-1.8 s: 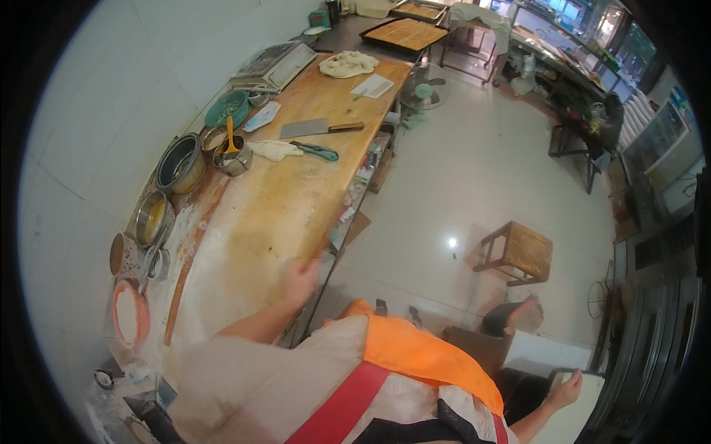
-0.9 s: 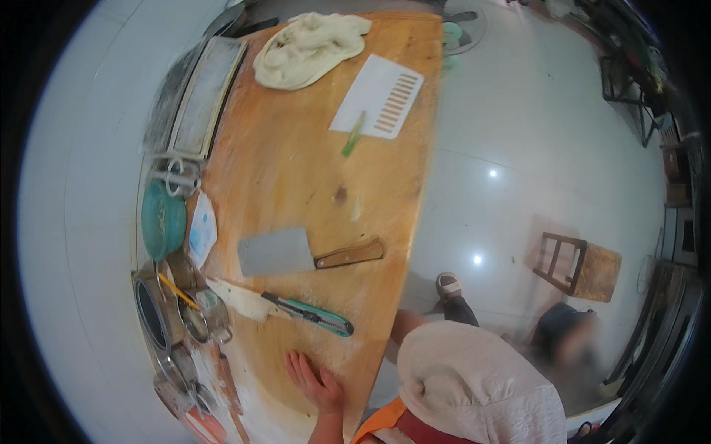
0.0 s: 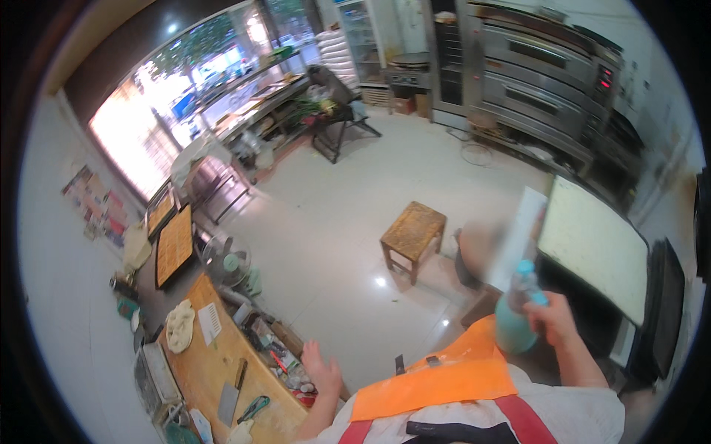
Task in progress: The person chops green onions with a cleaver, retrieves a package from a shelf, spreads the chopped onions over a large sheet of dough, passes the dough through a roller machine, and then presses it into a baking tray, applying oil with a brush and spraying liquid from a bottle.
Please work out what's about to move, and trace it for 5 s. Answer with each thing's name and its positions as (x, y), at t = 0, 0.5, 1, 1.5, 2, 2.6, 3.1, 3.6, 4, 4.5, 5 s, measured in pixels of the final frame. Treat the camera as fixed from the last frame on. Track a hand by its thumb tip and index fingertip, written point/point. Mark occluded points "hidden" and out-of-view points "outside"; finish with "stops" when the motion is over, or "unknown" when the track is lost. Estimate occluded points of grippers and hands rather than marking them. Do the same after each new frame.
turquoise pump spray bottle: (517, 314) (627, 353) (654, 309) (627, 252) (659, 277) (657, 271) (664, 284) (656, 307) (657, 316) (639, 356) (620, 337)
left hand: (333, 360)/(316, 345) (460, 311)/(456, 299) (463, 304)/(461, 293) (414, 298)/(408, 293) (408, 293)/(403, 290) (409, 296)/(404, 293) (428, 305)/(423, 300) (430, 247)/(429, 246) (497, 209)/(499, 209) (569, 237)/(570, 235) (653, 315)/(665, 313)
right hand: (530, 302)/(526, 312) (649, 340)/(636, 358) (676, 289)/(667, 310) (635, 221)/(639, 243) (677, 230)/(675, 251) (673, 227)/(673, 245) (680, 238)/(680, 253) (673, 265)/(672, 283) (682, 282)/(676, 302) (663, 337)/(653, 353) (636, 344)/(623, 356)

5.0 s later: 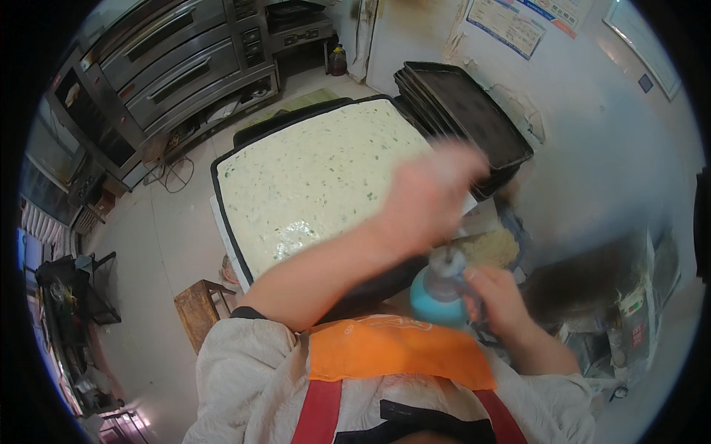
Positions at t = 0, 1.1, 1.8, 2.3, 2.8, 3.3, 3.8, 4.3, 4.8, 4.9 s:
turquoise pump spray bottle: (441, 291) (493, 243) (387, 190) (487, 194) (389, 153) (440, 219) (461, 152) (457, 241) (456, 155) (428, 160)
left hand: (468, 222)/(486, 205) (228, 242)/(204, 226) (243, 359)/(231, 361) (250, 374)/(241, 378) (244, 353)/(235, 355) (252, 364)/(244, 366) (246, 342)/(236, 343) (251, 352)/(241, 352) (221, 329)/(216, 330) (205, 313)/(205, 314)
right hand: (473, 268)/(467, 288) (503, 189)/(510, 210) (380, 119)/(401, 142) (465, 134)/(479, 150) (377, 82)/(396, 102) (415, 162)/(440, 177) (458, 92)/(472, 114) (448, 172)/(467, 191) (453, 96)/(469, 117) (431, 92)/(446, 119)

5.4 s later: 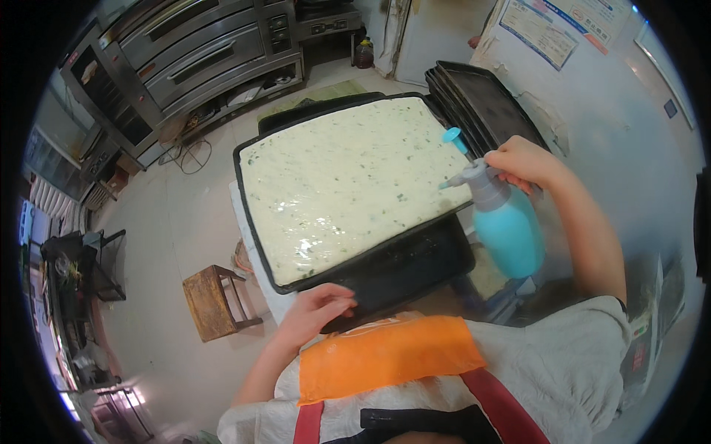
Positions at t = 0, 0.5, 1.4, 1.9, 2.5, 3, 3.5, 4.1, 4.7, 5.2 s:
turquoise pump spray bottle: (504, 222) (513, 141) (525, 151) (448, 293) (317, 410) hidden hidden hidden hidden hidden
black baking tray with scallion dough: (348, 183) (365, 176) (359, 192) stops
steel bowl of sesame seeds: hidden hidden hidden hidden outside outside outside outside outside (262, 345)
left hand: (346, 303)/(350, 297) (370, 241)/(378, 245) (327, 337)/(333, 330) outside outside outside outside outside outside (292, 356)/(278, 360)
right hand: (493, 161)/(509, 178) (511, 95)/(519, 112) (531, 94)/(535, 114) (463, 219)/(461, 238) (340, 408)/(331, 407) (365, 423)/(362, 426) (219, 337)/(217, 332) (301, 424)/(296, 422) (294, 432)/(291, 433) (317, 255)/(309, 251)

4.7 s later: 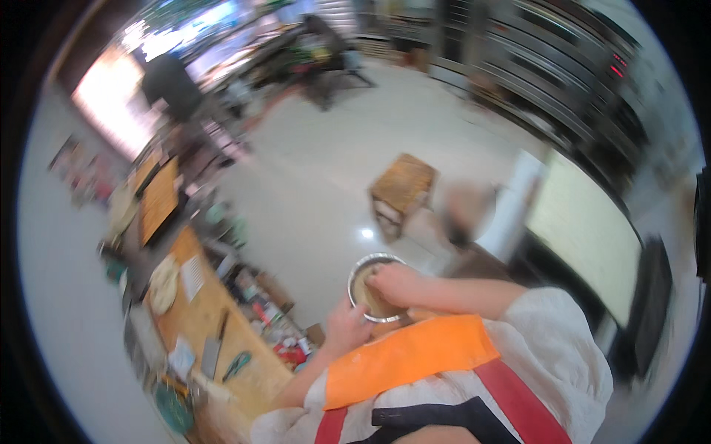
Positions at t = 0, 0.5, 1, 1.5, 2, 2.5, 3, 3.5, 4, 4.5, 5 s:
steel bowl of sesame seeds: (379, 289) (526, 213) (514, 171) (583, 197) (578, 197) (571, 182) (589, 191) (600, 202) (623, 227) (615, 224) (618, 240)
left hand: (373, 319)/(366, 310) (492, 250)/(489, 239) (479, 209)/(476, 197) (546, 219)/(548, 205) (541, 216)/(542, 203) (535, 202)/(533, 189) (555, 207)/(557, 193) (565, 213)/(565, 198) (589, 241)/(589, 226) (580, 246)/(578, 231) (583, 259)/(585, 244)
right hand: (382, 291)/(374, 289) (552, 234)/(548, 228) (556, 218)/(550, 213) (556, 208)/(557, 199) (602, 229)/(605, 221) (569, 217)/(571, 215) (551, 203)/(547, 198) (603, 219)/(605, 220) (589, 234)/(586, 221) (634, 259)/(635, 254) (594, 251)/(593, 243)

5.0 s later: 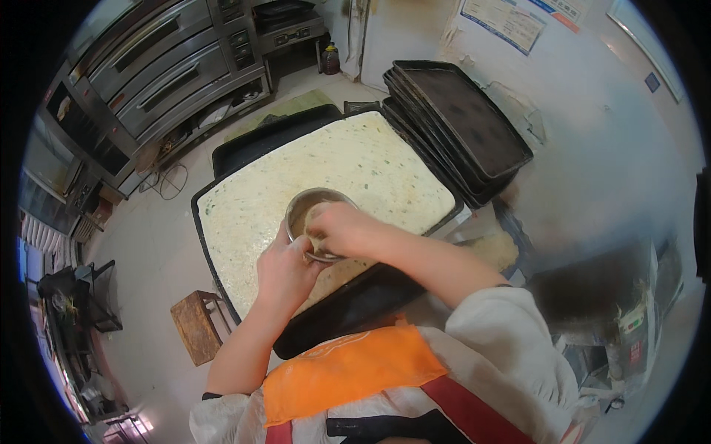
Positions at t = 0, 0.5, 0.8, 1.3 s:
steel bowl of sesame seeds: (322, 224) (243, 281) (249, 280) (198, 319)
left hand: (324, 264)/(307, 253) (256, 317)/(237, 312) (260, 316)/(241, 309) (217, 349)/(201, 348)
right hand: (327, 231)/(317, 224) (398, 221)/(391, 219) (269, 260)/(257, 249) (424, 169)/(427, 158)

